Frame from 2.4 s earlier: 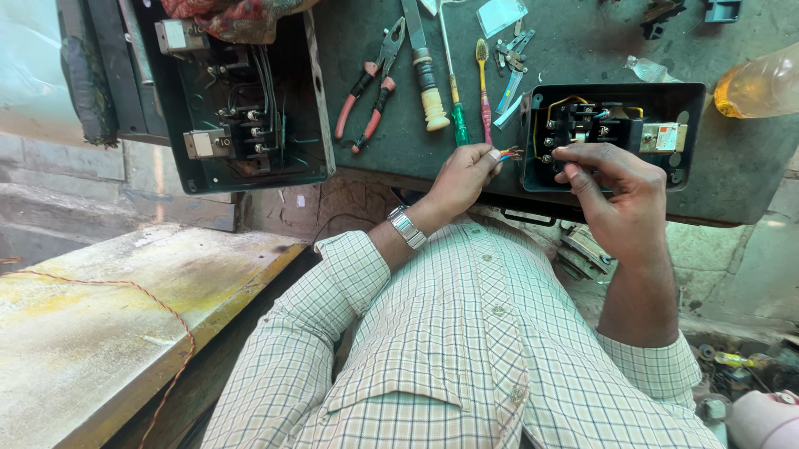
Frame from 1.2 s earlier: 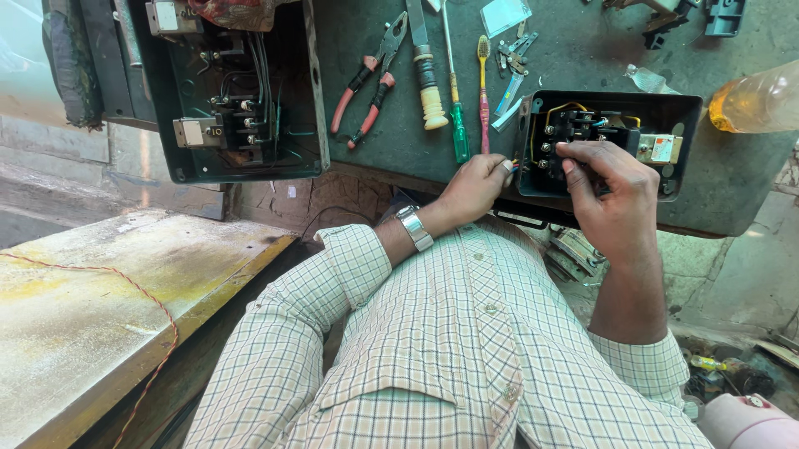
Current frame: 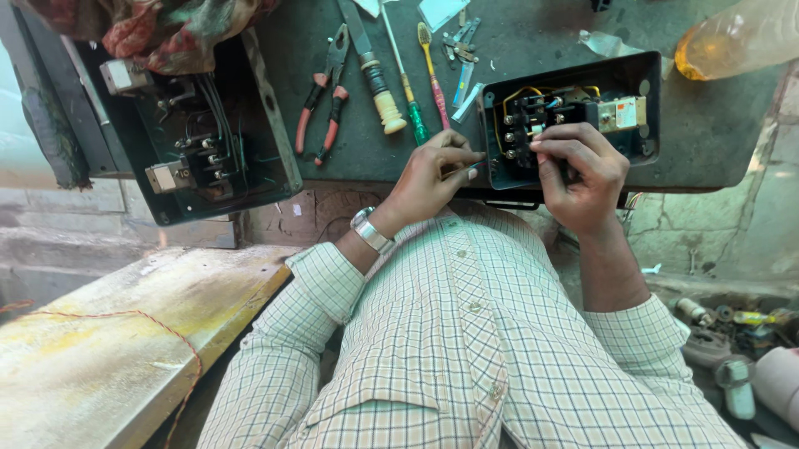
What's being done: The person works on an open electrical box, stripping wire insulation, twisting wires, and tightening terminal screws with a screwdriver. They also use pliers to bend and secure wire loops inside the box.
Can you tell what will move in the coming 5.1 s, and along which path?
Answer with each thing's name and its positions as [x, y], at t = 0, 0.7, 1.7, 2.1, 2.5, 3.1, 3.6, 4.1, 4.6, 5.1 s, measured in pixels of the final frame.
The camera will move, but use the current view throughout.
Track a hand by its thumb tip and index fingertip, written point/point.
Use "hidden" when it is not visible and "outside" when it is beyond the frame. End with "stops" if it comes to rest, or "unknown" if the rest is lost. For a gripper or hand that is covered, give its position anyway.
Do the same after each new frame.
grey cable with red, yellow and blue wires: [479, 160] [492, 157] [480, 175] [467, 172] [456, 181] [443, 183] [449, 188] [480, 175] [492, 175] [523, 183]
left hand: [473, 172]/[480, 157] [483, 165]/[483, 154] [485, 171]/[489, 169] [449, 196]/[440, 178] [435, 213]/[419, 216] [393, 227]/[401, 191] [418, 212]/[414, 209] [445, 206]/[440, 187] [442, 192]/[441, 178] [501, 190]/[502, 175]
right hand: [541, 150]/[538, 144] [532, 152]/[530, 148] [501, 174]/[484, 126] [493, 187]/[489, 142] [504, 176]/[491, 159] [505, 179]/[494, 171] [497, 184]/[489, 173] [520, 197]/[522, 194] [523, 201]/[533, 176] [528, 202]/[543, 181]

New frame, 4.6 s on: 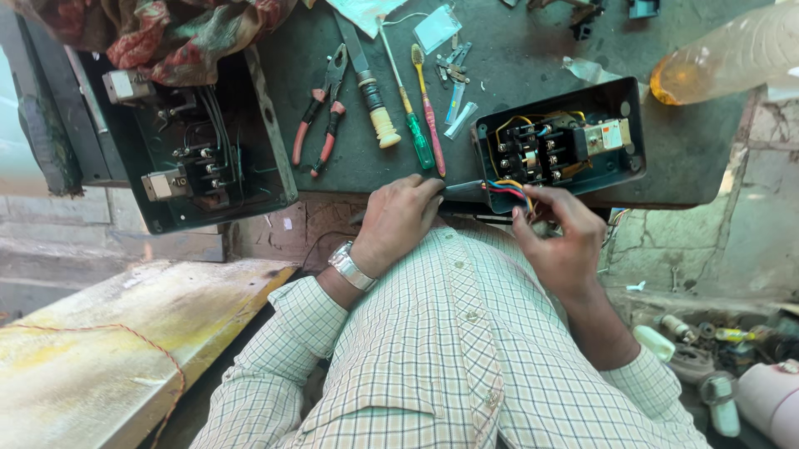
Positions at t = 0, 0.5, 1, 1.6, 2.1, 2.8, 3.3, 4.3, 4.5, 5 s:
grey cable with red, yellow and blue wires: [487, 186] [516, 193] [525, 198] [517, 193] [512, 193] [512, 199] [511, 203] [497, 178] [491, 173] [489, 175]
left hand: [439, 201]/[438, 188] [495, 200]/[496, 185] [502, 198]/[506, 184] [495, 186]/[498, 171] [474, 186]/[470, 176] [469, 198]/[471, 188] [472, 205]/[480, 198] [467, 201]/[478, 189] [468, 201]/[478, 189] [449, 199]/[453, 184]
right hand: [516, 210]/[526, 186] [521, 211]/[535, 191] [521, 225]/[541, 197] [528, 222]/[539, 201] [542, 208]/[533, 192] [546, 223]/[539, 203] [530, 225]/[531, 212] [522, 186]/[518, 178] [504, 167]/[502, 160] [510, 171]/[509, 161]

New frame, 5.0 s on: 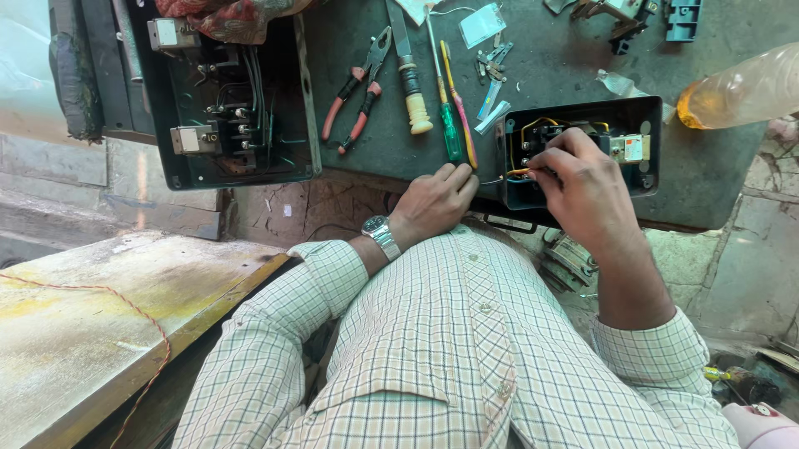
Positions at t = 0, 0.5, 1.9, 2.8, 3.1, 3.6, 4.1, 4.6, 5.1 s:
grey cable with red, yellow and blue wires: [509, 175] [516, 187] [498, 196] [487, 206] [484, 208] [501, 203] [488, 203] [480, 207] [475, 180]
left hand: [464, 194]/[470, 180] [462, 206]/[477, 183] [446, 229]/[444, 218] [418, 238]/[409, 241] [391, 244]/[380, 247] [410, 239]/[408, 240] [399, 242]/[392, 244] [400, 243]/[384, 252] [381, 193]/[364, 193]
right hand: [533, 172]/[533, 162] [547, 184]/[550, 170] [538, 188]/[540, 178] [542, 188]/[542, 178] [541, 188]/[541, 177] [558, 215]/[565, 213] [559, 209]/[568, 206] [548, 181]/[553, 176] [535, 179]/[540, 172]

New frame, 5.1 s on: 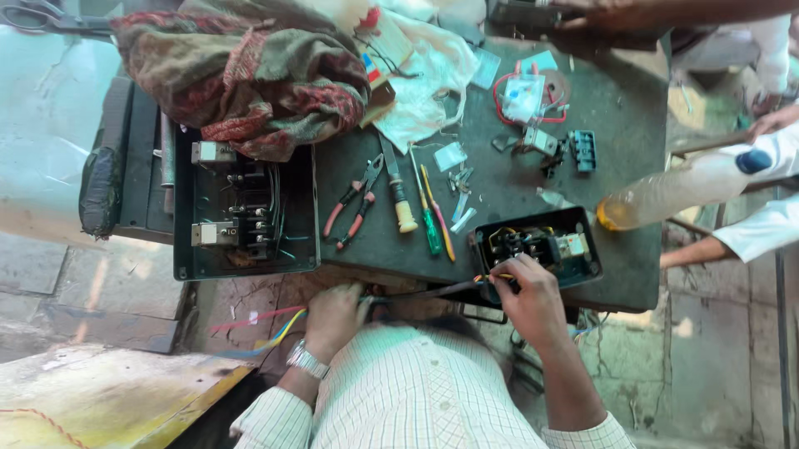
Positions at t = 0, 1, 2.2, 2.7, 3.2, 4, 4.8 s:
grey cable with red, yellow and blue wires: [449, 289] [464, 286] [495, 280] [509, 281] [491, 278] [482, 269] [497, 267]
left hand: [371, 305]/[356, 305] [379, 308]/[374, 298] [502, 291]/[514, 241] [520, 291]/[519, 247] [501, 241]/[502, 231] [450, 230]/[446, 247] [491, 271]/[486, 264]
right hand: [494, 285]/[497, 280] [521, 285]/[529, 268] [514, 286]/[511, 278] [509, 289]/[508, 281] [513, 286]/[509, 279] [511, 281]/[512, 266] [506, 278]/[515, 265]

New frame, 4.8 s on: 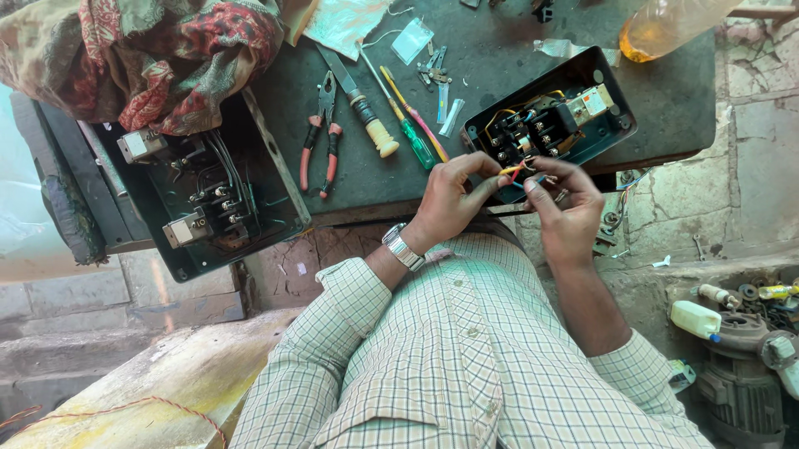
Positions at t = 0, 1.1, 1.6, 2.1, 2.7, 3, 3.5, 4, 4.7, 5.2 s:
grey cable with red, yellow and blue wires: [512, 172] [514, 177] [522, 174] [527, 180] [513, 181] [512, 184] [519, 180] [518, 175] stops
left hand: [504, 182]/[496, 174] [509, 178]/[508, 169] [506, 179]/[506, 166] [512, 189]/[519, 174] [504, 164]/[503, 162] [498, 159]/[498, 161] [505, 165]/[507, 162] [511, 177]/[506, 173] [509, 166]/[518, 162] [508, 164]/[508, 158]
right hand: [526, 182]/[536, 160] [516, 167]/[523, 157] [573, 156]/[576, 150] [532, 191]/[558, 171] [533, 188]/[535, 168] [535, 179]/[543, 167] [545, 179]/[558, 166] [519, 155]/[527, 159] [522, 167]/[529, 157] [549, 154]/[547, 140]

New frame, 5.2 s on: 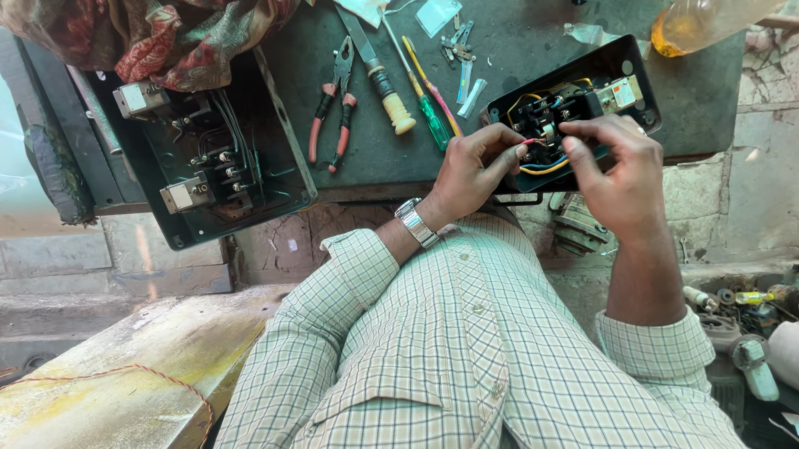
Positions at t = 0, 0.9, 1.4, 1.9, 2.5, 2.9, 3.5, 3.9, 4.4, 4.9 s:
grey cable with red, yellow and blue wires: [534, 160] [524, 153] [528, 156] [524, 153] [524, 149] [527, 152] [523, 148] [504, 146] [514, 152] [513, 147]
left hand: [522, 151]/[522, 145] [515, 140]/[519, 142] [517, 145]/[520, 145] [516, 141]/[517, 146] [516, 143]/[513, 145] [513, 142]/[512, 144] [515, 143]/[512, 144] [505, 149]/[498, 124] [503, 143]/[496, 129] [503, 149]/[506, 134]
right hand: [567, 142]/[566, 128] [533, 149]/[543, 138] [537, 151]/[542, 142] [527, 143]/[534, 132] [535, 131]/[544, 118] [566, 120]/[561, 103] [539, 125]/[540, 110] [509, 125]/[517, 121] [540, 110]/[529, 96] [521, 128]/[519, 117]

